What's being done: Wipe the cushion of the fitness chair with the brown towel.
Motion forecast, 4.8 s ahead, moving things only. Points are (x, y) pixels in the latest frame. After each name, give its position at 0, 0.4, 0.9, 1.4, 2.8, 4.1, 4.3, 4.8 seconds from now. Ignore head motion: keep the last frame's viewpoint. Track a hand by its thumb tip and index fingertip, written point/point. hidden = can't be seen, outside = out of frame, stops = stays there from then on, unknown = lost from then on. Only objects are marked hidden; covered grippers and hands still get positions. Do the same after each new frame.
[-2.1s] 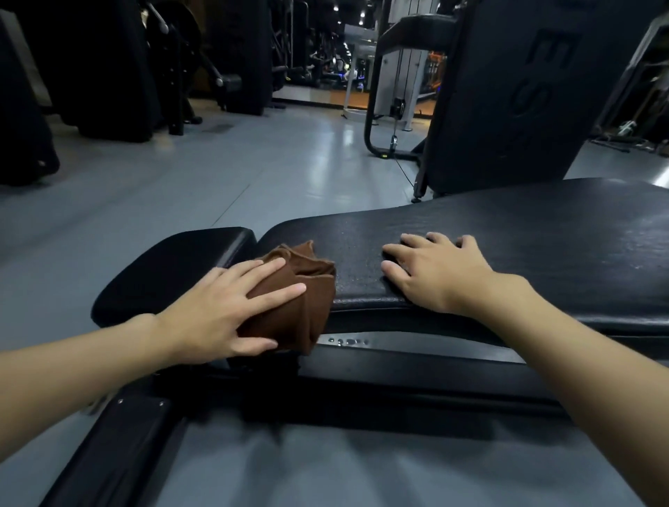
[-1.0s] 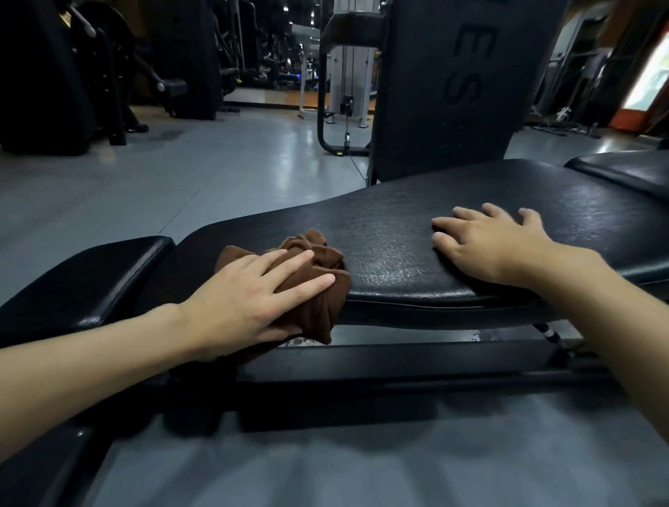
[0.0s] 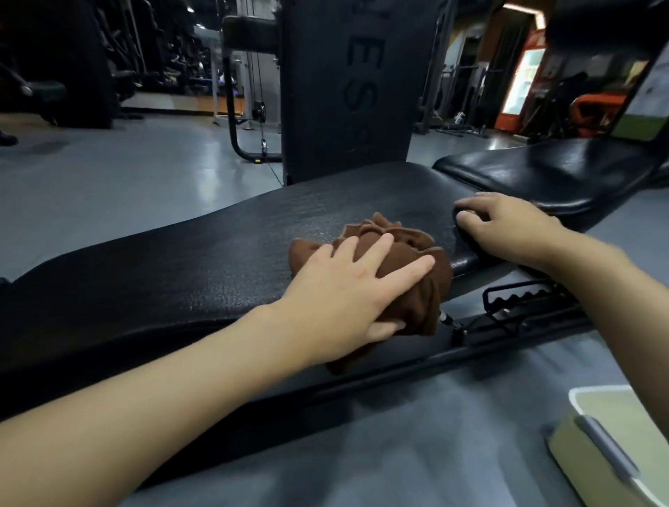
brown towel: (382, 280) (434, 260) (464, 237) (462, 215) (414, 174) (356, 175) (308, 189) (311, 188)
left hand: (401, 319)/(425, 253) (471, 289)/(490, 228) (377, 202)/(378, 208) (379, 217)/(386, 205) (330, 213)/(323, 167) (256, 227)/(239, 190) (256, 227)/(236, 195) (193, 248)/(171, 220)
right hand: (457, 210)/(449, 209) (518, 166)/(473, 193) (415, 236)/(422, 225) (432, 226)/(458, 205) (401, 186)/(416, 179) (327, 168)/(341, 185) (277, 182)/(294, 199) (285, 180)/(300, 196)

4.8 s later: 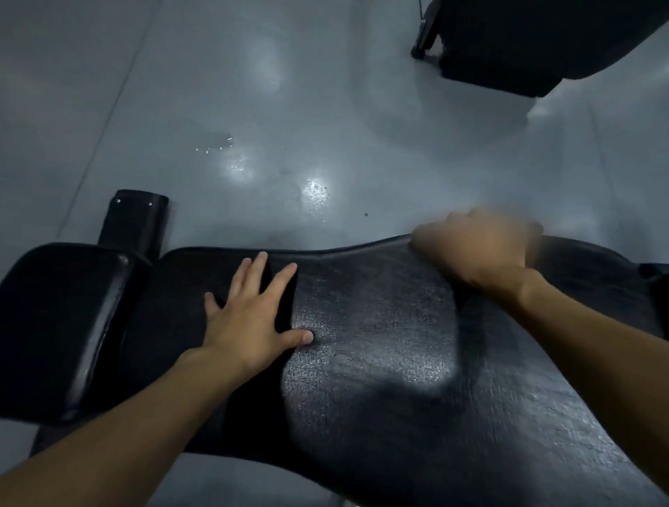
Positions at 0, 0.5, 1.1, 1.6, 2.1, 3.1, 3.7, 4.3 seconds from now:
brown towel: (470, 243) (364, 251) (288, 256) (194, 258) (141, 293) (125, 335) (114, 394) (216, 439)
left hand: (314, 334)/(293, 259) (240, 350)/(207, 289) (135, 343)/(109, 288) (96, 357)/(96, 292) (89, 358)/(84, 299) (67, 382)/(82, 327) (63, 377)/(78, 332) (113, 395)/(145, 375)
right hand: (443, 220)/(450, 228) (342, 240)/(356, 236) (263, 243)/(285, 244) (160, 245)/(188, 249) (104, 297)/(147, 288) (85, 339)/(127, 331) (70, 414)/(116, 389) (217, 446)/(202, 440)

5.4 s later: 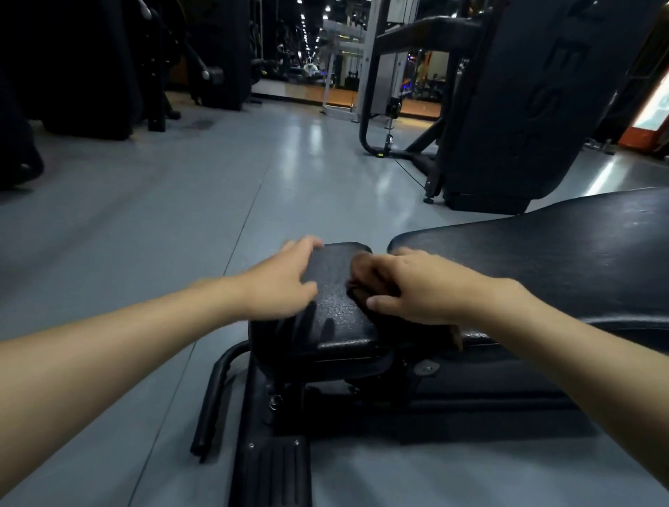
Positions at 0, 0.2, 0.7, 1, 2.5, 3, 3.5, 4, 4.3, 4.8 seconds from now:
brown towel: (389, 287) (376, 284) (353, 253) (352, 250) (308, 308) (301, 260) (283, 310) (299, 271) (342, 259) (356, 273)
left hand: (316, 282)/(325, 244) (315, 338)/(315, 280) (298, 353)/(301, 286) (297, 353)/(299, 284) (284, 363)/(271, 292) (280, 363)/(264, 285) (281, 362)/(246, 267) (280, 367)/(260, 284) (281, 370)/(264, 295) (282, 367)/(254, 294)
right hand: (366, 299)/(364, 265) (362, 312)/(345, 275) (332, 259)/(330, 253) (327, 257)/(326, 249) (288, 342)/(286, 291) (270, 256)/(279, 252) (260, 343)/(257, 306) (278, 268)/(276, 256) (326, 256)/(327, 246) (338, 274)/(339, 263)

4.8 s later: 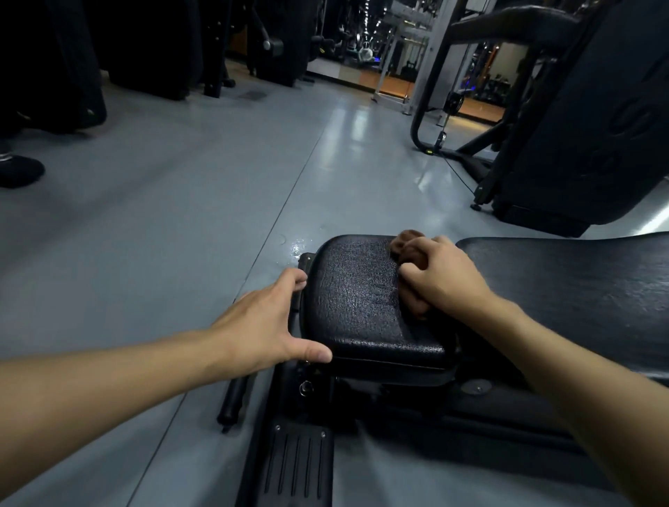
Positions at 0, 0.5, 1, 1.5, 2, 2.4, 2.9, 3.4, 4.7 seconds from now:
brown towel: (418, 272) (385, 314) (421, 313) (419, 306) (413, 250) (403, 257) (387, 252) (335, 253) (334, 330)
left hand: (335, 358)/(311, 275) (334, 358)/(310, 272) (357, 312)/(363, 282) (365, 305)/(364, 287) (423, 200)/(422, 190) (426, 240)/(411, 236) (409, 240)/(393, 241) (372, 228)/(346, 249) (376, 376)/(352, 301)
right hand: (400, 269)/(400, 258) (367, 309)/(359, 282) (403, 292)/(420, 274) (403, 284)/(423, 266) (412, 239)/(429, 212) (434, 252)/(437, 241) (416, 267)/(437, 228) (416, 266)/(432, 229) (420, 272)/(418, 249)

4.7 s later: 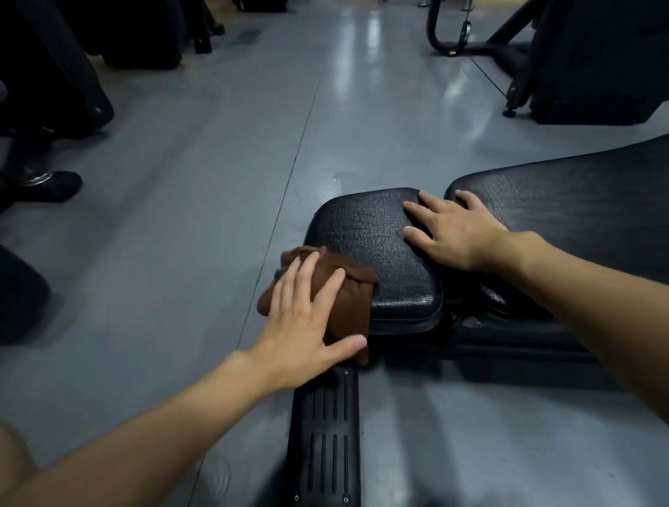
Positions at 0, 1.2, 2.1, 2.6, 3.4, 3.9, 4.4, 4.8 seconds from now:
brown towel: (324, 298) (379, 282) (379, 281) (390, 237) (384, 256) (457, 210) outside hidden
left hand: (361, 332)/(340, 268) (407, 338)/(445, 283) (416, 319)/(426, 267) (382, 213)/(387, 183) (341, 221)/(357, 210) (383, 225)/(385, 217) outside unknown
right hand: (405, 228)/(407, 201) (460, 184)/(447, 188) (487, 168)/(468, 205) (440, 203)/(437, 185) (379, 282)/(389, 273) (458, 217)/(463, 214) outside unknown

